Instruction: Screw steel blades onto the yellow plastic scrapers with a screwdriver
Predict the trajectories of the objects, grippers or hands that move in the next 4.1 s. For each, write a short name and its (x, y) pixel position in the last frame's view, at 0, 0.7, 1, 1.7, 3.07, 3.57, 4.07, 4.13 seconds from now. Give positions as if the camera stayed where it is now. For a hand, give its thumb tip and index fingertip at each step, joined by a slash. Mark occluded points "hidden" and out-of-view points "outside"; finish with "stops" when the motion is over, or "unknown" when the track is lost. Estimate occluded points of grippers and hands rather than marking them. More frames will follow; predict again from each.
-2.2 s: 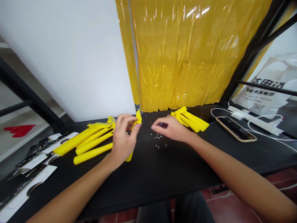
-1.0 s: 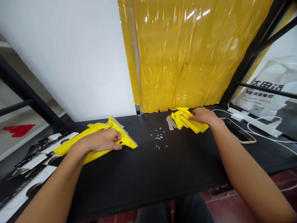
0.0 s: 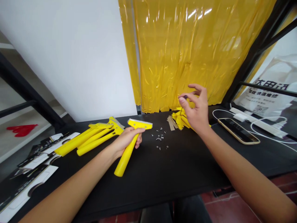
yellow plastic scraper: (129, 147) (135, 153) (135, 153) (136, 154) hidden (133, 155) (133, 160) (134, 160)
small dark-handled screwdriver: (184, 97) (163, 121) (162, 122) (162, 123) (157, 134) (158, 124) (160, 125) (161, 125)
steel scraper blade: (141, 121) (142, 126) (143, 125) (144, 126) hidden (144, 127) (147, 129) (148, 129)
yellow plastic clamp plate: (140, 125) (142, 129) (143, 128) (143, 130) hidden (144, 130) (147, 133) (147, 133)
left hand: (146, 130)/(139, 140) (148, 133)/(144, 143) (148, 132)/(144, 143) (150, 135)/(145, 146) unknown
right hand: (181, 99)/(179, 98) (162, 119)/(162, 121) (161, 121)/(161, 122) (159, 122)/(159, 124) (156, 140)/(151, 135) (161, 121)/(155, 121) (165, 116)/(162, 118) (164, 118)/(163, 119)

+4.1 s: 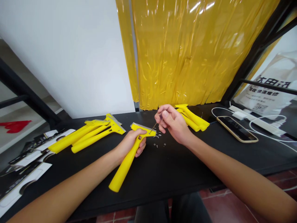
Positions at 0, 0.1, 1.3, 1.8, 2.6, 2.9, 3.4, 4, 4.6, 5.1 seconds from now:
small dark-handled screwdriver: (157, 121) (158, 122) (156, 125) (157, 125) (156, 125) (157, 125) (155, 122) (155, 122) (154, 125) (156, 131)
steel scraper blade: (144, 126) (144, 126) (149, 129) (149, 128) (149, 129) (150, 130) (155, 133) (155, 133) (155, 135) (160, 142)
yellow plastic clamp plate: (143, 130) (144, 130) (148, 133) (148, 132) (148, 133) (149, 134) (153, 137) (153, 137) (153, 138) (157, 145)
left hand: (147, 131)/(141, 145) (147, 130)/(141, 145) (150, 133)/(147, 146) (150, 133)/(147, 146) (151, 133)/(146, 146) (151, 134)/(147, 147) (156, 138)/(156, 143) (155, 138)/(157, 143) (156, 139)/(157, 143) (157, 145)/(158, 154)
right hand: (162, 113)/(159, 114) (161, 115)/(160, 116) (159, 115)/(154, 117) (161, 113)/(153, 116) (159, 115)/(153, 115) (159, 115)/(155, 118) (164, 111)/(158, 114) (162, 115)/(156, 117) (158, 119)/(155, 122) (160, 127)/(153, 137)

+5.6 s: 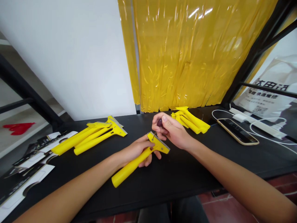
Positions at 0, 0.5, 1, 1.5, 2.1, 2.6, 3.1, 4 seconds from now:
right hand: (162, 116)/(155, 124) (158, 121)/(151, 122) (161, 118)/(153, 120) (161, 118)/(154, 121) (158, 123)/(160, 122) (160, 120)/(158, 122) (161, 118)/(156, 121) (158, 121)/(155, 119)

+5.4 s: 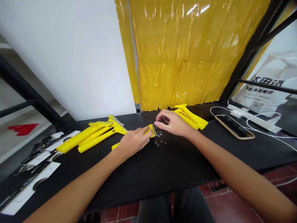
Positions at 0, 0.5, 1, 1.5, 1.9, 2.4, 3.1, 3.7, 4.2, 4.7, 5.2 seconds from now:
yellow plastic scraper: (133, 139) (135, 140) (135, 141) (135, 140) (133, 140) (132, 139) (132, 140) (133, 140) (132, 140) (140, 133) (194, 114)
small dark-handled screwdriver: (163, 120) (161, 131) (161, 132) (162, 130) (161, 129) (169, 118) (159, 131) (164, 125) (159, 131) (153, 140) (173, 118)
steel scraper blade: (154, 130) (156, 133) (157, 135) (158, 132) (156, 131) (164, 121) hidden hidden (169, 122) stops
yellow plastic clamp plate: (151, 131) (153, 134) (154, 136) (155, 134) (153, 133) (151, 130) (153, 133) (159, 128) (177, 119) (176, 120) hidden
left hand: (148, 137)/(151, 133) (149, 139)/(152, 137) (150, 139)/(157, 132) (150, 139)/(154, 133) (148, 137)/(151, 136) (147, 135)/(150, 132) (147, 136)/(152, 132) (147, 136)/(154, 132) (146, 135)/(151, 132) (133, 119)/(127, 123) (113, 121)/(110, 124)
right hand: (156, 125)/(158, 122) (157, 144)/(150, 124) (158, 147)/(150, 126) (158, 145)/(152, 123) (157, 144)/(151, 120) (165, 131)/(161, 110) (155, 144)/(149, 126) (161, 139)/(155, 120) (176, 123)/(174, 115) (142, 152)/(140, 137) (189, 111)/(193, 110)

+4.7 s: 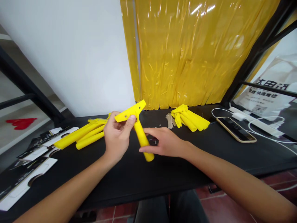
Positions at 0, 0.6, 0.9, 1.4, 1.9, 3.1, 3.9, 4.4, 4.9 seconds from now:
yellow plastic scraper: (140, 132) (195, 115) stops
yellow plastic scraper: (96, 138) (101, 135) (103, 136) (107, 138) (120, 136) (124, 142) (133, 149) stops
small dark-handled screwdriver: (152, 139) (174, 118) (182, 110) (193, 99) (167, 111) (157, 121) (160, 122) stops
left hand: (133, 118)/(127, 122) (112, 118)/(109, 122) unknown
right hand: (141, 151)/(139, 136) (190, 112)/(194, 111) (189, 114)/(192, 113) (189, 99)/(192, 98) (170, 104)/(168, 108) (160, 114)/(163, 127) (160, 120)/(157, 114) (157, 122)/(155, 120) (159, 122)/(153, 115)

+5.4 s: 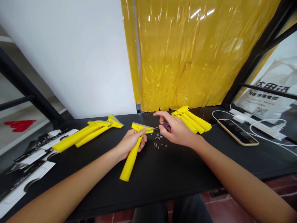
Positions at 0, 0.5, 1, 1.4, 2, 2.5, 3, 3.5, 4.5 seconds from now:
yellow plastic scraper: (134, 152) (131, 154) (131, 154) (131, 154) (132, 155) (132, 155) (132, 156) (130, 156) (137, 157)
small dark-handled screwdriver: (161, 126) (161, 126) (162, 126) (162, 126) (157, 124) (157, 125) (156, 128) (157, 137) (158, 130)
left hand: (148, 128)/(146, 141) (148, 127)/(146, 144) (148, 127)/(147, 144) (151, 133)/(149, 146) (150, 138)/(153, 142) (150, 135)/(152, 140) (152, 138)/(153, 144) (150, 141)/(155, 149) (154, 138)/(159, 141)
right hand: (160, 126)/(154, 117) (158, 127)/(154, 124) (159, 126)/(156, 124) (159, 127)/(154, 122) (158, 124)/(156, 124) (158, 126)/(155, 126) (155, 131)/(152, 125) (156, 144)/(153, 139) (160, 129)/(154, 132)

